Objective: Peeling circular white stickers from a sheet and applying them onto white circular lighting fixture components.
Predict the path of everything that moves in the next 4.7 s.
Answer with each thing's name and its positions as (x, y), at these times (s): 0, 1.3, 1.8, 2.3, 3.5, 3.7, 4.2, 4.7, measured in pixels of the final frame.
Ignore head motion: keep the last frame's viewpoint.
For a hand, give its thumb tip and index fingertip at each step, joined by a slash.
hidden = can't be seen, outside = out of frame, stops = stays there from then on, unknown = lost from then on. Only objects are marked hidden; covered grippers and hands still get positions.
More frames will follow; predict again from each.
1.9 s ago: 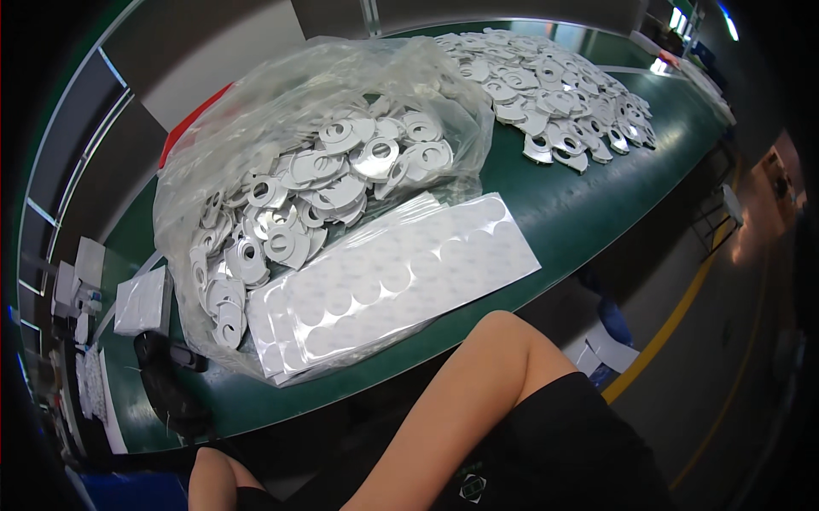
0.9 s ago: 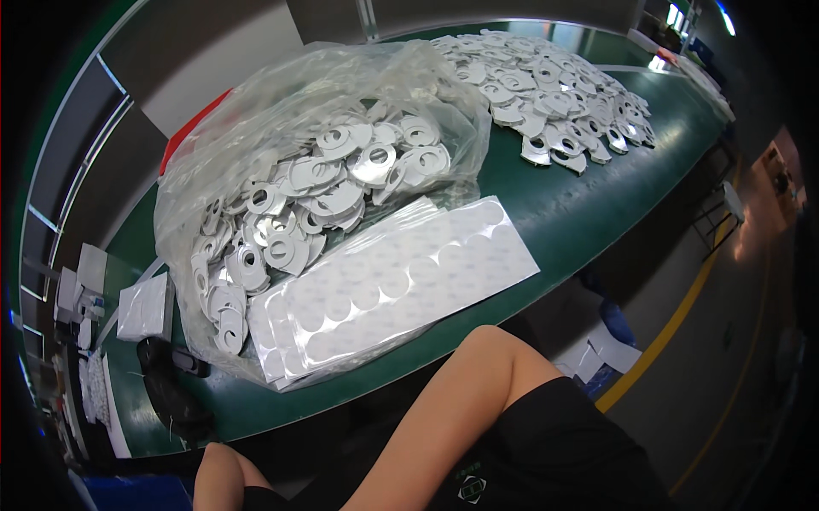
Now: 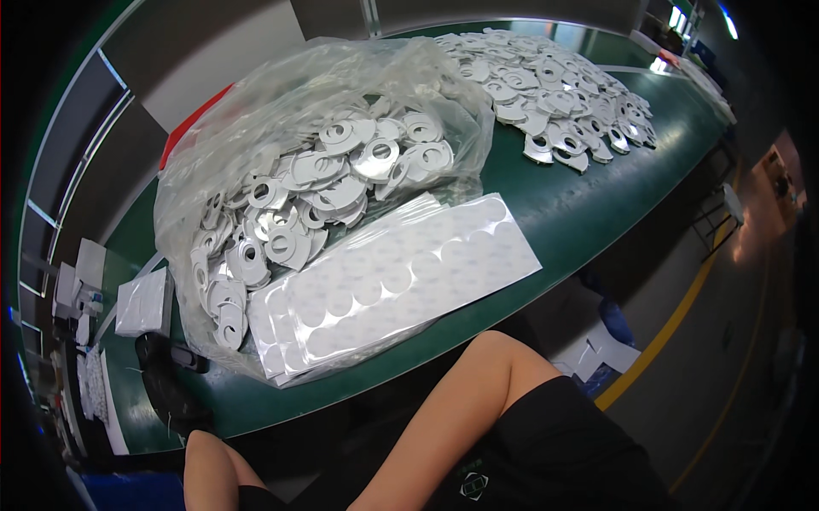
right hand: outside outside outside (581, 494)/(575, 500) (374, 218)/(369, 218) stops

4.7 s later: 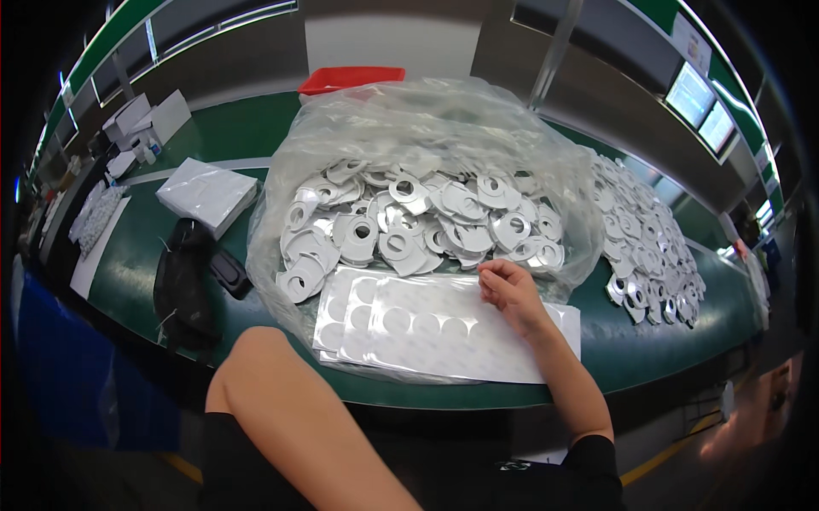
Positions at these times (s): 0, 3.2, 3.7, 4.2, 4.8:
right hand: (487, 274)/(479, 271) (470, 284)/(463, 280) stops

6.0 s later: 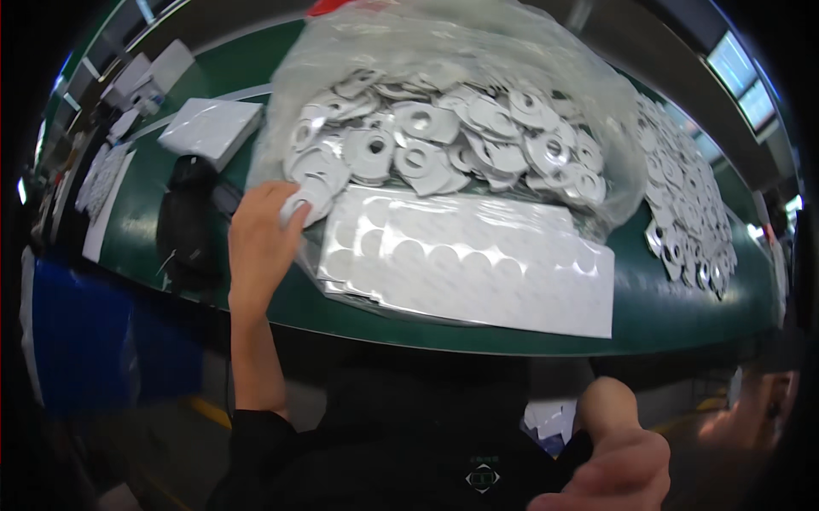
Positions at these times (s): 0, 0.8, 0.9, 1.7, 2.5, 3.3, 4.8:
white plastic fixture plate: (308, 201) (356, 173) (374, 168) (492, 203) (477, 214) stops
white sticker sheet: (486, 277) (425, 276) (423, 275) (438, 271) stops
white ring sticker: hidden hidden hidden (518, 232) (518, 232) (525, 231) (495, 193)
left hand: (304, 212)/(296, 192) (332, 148)/(349, 159) (350, 138)/(371, 153) (467, 160)/(482, 201) (452, 179)/(494, 200) (457, 179)/(498, 201) (462, 188)/(495, 205)
right hand: outside (435, 283)/(448, 231) (426, 281)/(439, 229) (540, 259)/(543, 245) (528, 272)/(532, 255) (535, 287)/(544, 280) (513, 195)/(506, 201)

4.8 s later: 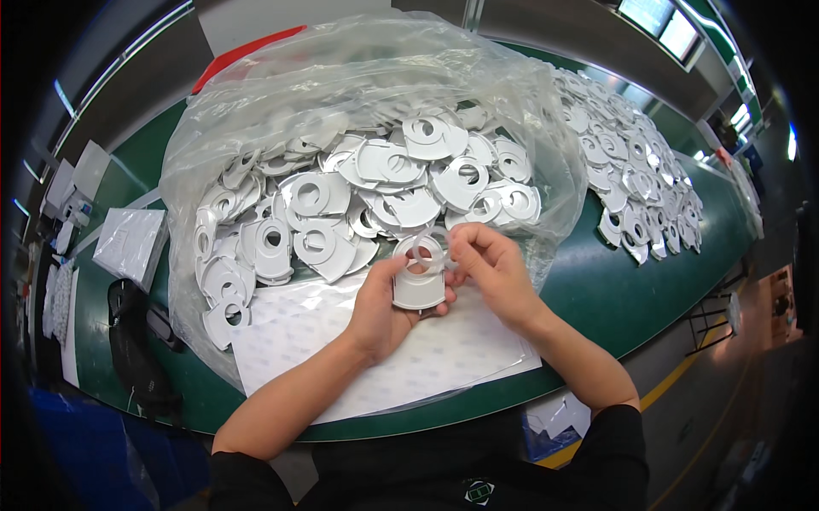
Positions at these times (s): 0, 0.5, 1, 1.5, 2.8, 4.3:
white plastic fixture plate: (418, 275) (415, 275) (418, 276) (417, 277) (418, 278) (431, 291)
white ring sticker: (433, 249) (442, 244) (418, 259) (418, 260) (416, 261) (432, 275)
left hand: (397, 249)/(438, 258) (385, 239)/(432, 260) (378, 239)/(437, 263) (378, 239)/(438, 263) (421, 268)/(432, 269) (388, 252)/(448, 283)
right hand: (455, 246)/(449, 252) (463, 239)/(451, 241) (442, 261)/(442, 266) (440, 263)/(440, 270) (450, 255)/(449, 241) (443, 258)/(459, 278)

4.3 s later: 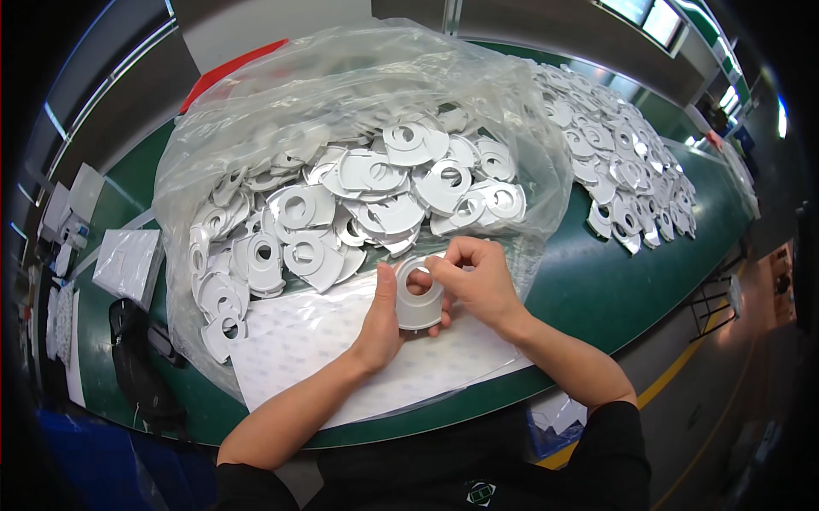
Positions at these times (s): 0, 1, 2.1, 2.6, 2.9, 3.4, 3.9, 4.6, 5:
white plastic fixture plate: (418, 295) (412, 290) (409, 289) (410, 288) (422, 274) hidden hidden hidden hidden
white plastic fixture plate: (371, 171) (371, 171) (371, 171) (371, 171) (371, 171) (371, 171) (375, 176) (403, 268) (404, 272)
white ring sticker: (418, 280) (411, 276) (410, 276) (408, 274) (426, 261) hidden hidden hidden hidden
left hand: (373, 260)/(436, 286) (366, 255)/(433, 281) (363, 262)/(428, 277) (360, 250)/(425, 278) (365, 244)/(431, 264) (442, 272)/(443, 267) (381, 194)/(379, 174) (365, 239)/(403, 265) (365, 240)/(405, 263)
right hand: (428, 262)/(446, 281) (434, 273)/(432, 273) (411, 298)/(426, 272) (437, 243)/(428, 270) (461, 233)/(453, 243) (559, 175)/(547, 169) (476, 288)/(479, 269) stops

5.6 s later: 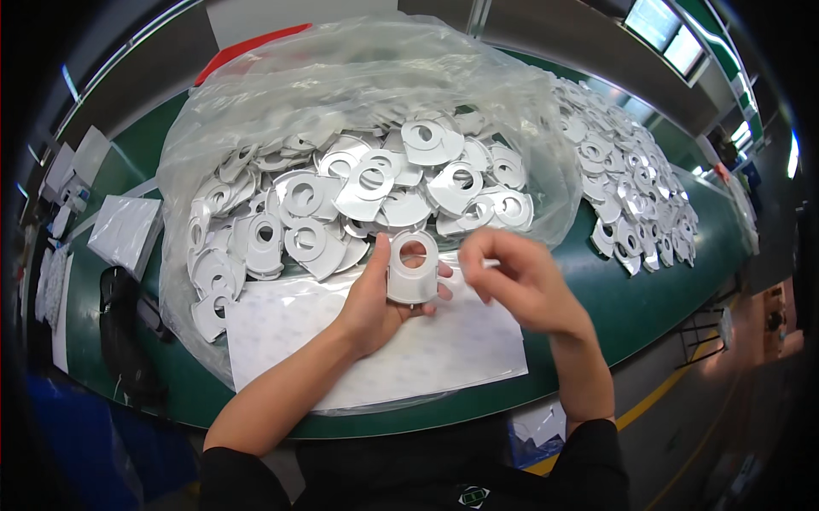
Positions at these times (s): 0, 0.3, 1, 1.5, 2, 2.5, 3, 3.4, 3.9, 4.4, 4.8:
white plastic fixture plate: (412, 268) (412, 272) (411, 273) (410, 273) (409, 272) (419, 280) (424, 284) (420, 282) (427, 287) hidden hidden
white plastic fixture plate: (366, 187) (366, 187) (366, 187) (366, 187) (366, 187) (366, 187) (366, 187) (366, 187) (366, 187) (366, 187) (372, 204)
white ring sticker: (456, 270) (412, 255) (412, 256) (410, 257) (410, 258) (420, 267) (427, 267) (422, 268) (432, 273) hidden hidden
left hand: (376, 231)/(430, 251) (378, 235)/(437, 255) (378, 235)/(432, 259) (374, 236)/(431, 260) (368, 237)/(424, 261) (383, 241)/(443, 269) (392, 243)/(441, 273) (389, 239)/(433, 273) (407, 236)/(446, 277) (390, 218)/(381, 178) (387, 228)/(371, 202)
right hand: (468, 283)/(473, 282) (435, 257)/(438, 260) (434, 260)/(438, 264) (432, 261)/(435, 264) (433, 255)/(436, 242) (441, 253)/(441, 256) (419, 270)/(456, 266) (444, 265)/(452, 261) (446, 255)/(451, 262) (549, 217)/(547, 210) (487, 340)/(487, 319)

